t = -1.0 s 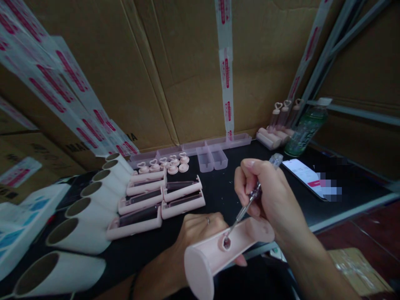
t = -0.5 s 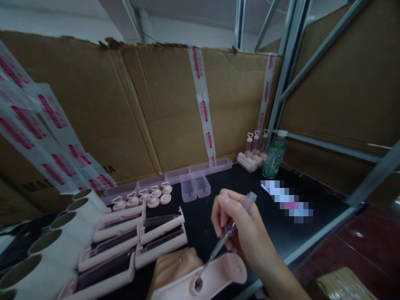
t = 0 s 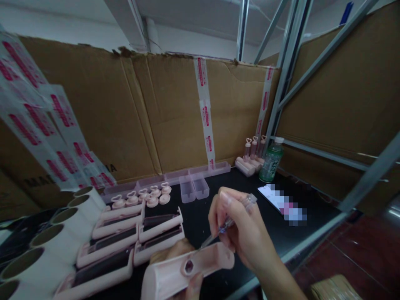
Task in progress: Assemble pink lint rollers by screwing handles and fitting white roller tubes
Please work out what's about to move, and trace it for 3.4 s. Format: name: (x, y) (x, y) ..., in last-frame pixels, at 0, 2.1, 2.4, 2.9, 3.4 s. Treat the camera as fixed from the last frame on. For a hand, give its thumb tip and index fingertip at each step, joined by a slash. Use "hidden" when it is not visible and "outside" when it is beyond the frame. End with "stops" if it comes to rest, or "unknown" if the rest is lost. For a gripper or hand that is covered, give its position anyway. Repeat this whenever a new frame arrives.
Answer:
clear-handled screwdriver: (225, 225) (223, 227) (228, 235) (239, 249) (249, 183)
pink lint roller frame: (188, 270) hidden (201, 286) (211, 299) (226, 215)
right hand: (217, 193)/(222, 226) (216, 196)/(222, 224) (222, 200)/(228, 232) (231, 210)/(236, 242) (247, 150)/(250, 174)

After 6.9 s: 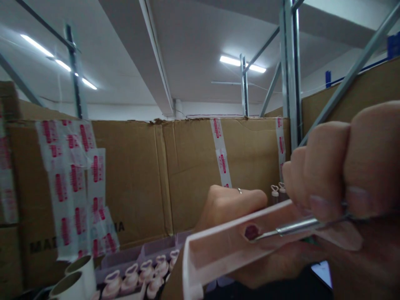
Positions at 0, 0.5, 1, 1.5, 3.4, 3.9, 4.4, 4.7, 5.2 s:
clear-handled screwdriver: (319, 222) (303, 209) (286, 195) hidden hidden hidden hidden hidden hidden
pink lint roller frame: (256, 238) (254, 229) (253, 223) (259, 227) hidden hidden (270, 241) (271, 241) (273, 241)

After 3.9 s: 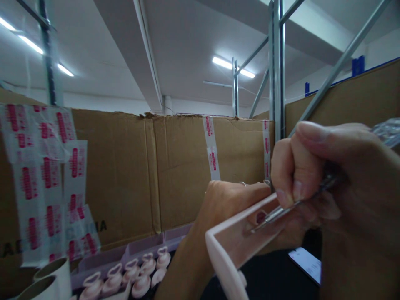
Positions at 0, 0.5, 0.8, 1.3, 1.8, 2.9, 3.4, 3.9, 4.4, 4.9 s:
clear-handled screwdriver: (325, 183) hidden (320, 185) hidden hidden hidden hidden hidden (372, 154) (358, 153)
pink lint roller frame: hidden (256, 226) (257, 226) (259, 226) (256, 226) (256, 224) (248, 219) (259, 219) (272, 220) (269, 218)

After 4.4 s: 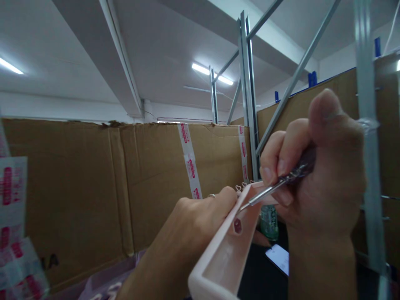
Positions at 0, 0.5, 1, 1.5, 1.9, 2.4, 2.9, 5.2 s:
clear-handled screwdriver: (299, 172) (292, 169) (284, 167) (281, 166) (288, 166) (268, 167) hidden (143, 294)
pink lint roller frame: (233, 238) (232, 235) (233, 236) (234, 235) (241, 247) (248, 244) hidden outside
pink end cap with heart loop: hidden hidden (157, 220) (153, 219) (160, 219) (165, 215) hidden (26, 271)
left hand: (262, 228)/(244, 217) (251, 222)/(243, 216) (245, 224)/(236, 225) (246, 224)/(239, 221) (249, 228)/(245, 222) (242, 223)/(234, 227) unknown
right hand: (308, 104)/(288, 178) (329, 95)/(285, 172) (306, 86)/(280, 168) (303, 88)/(275, 166) (279, 106)/(274, 170) (255, 122)/(255, 169) unknown

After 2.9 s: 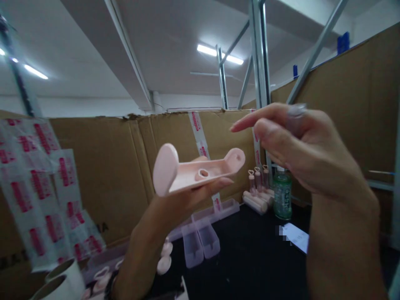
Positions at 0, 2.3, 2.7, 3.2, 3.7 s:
clear-handled screwdriver: hidden (173, 251) (178, 183) (171, 203) (174, 239)
translucent pink roller handle: hidden (78, 192) (128, 182) (138, 191) hidden
pink end cap with heart loop: hidden (100, 218) (151, 187) (154, 201) (166, 256)

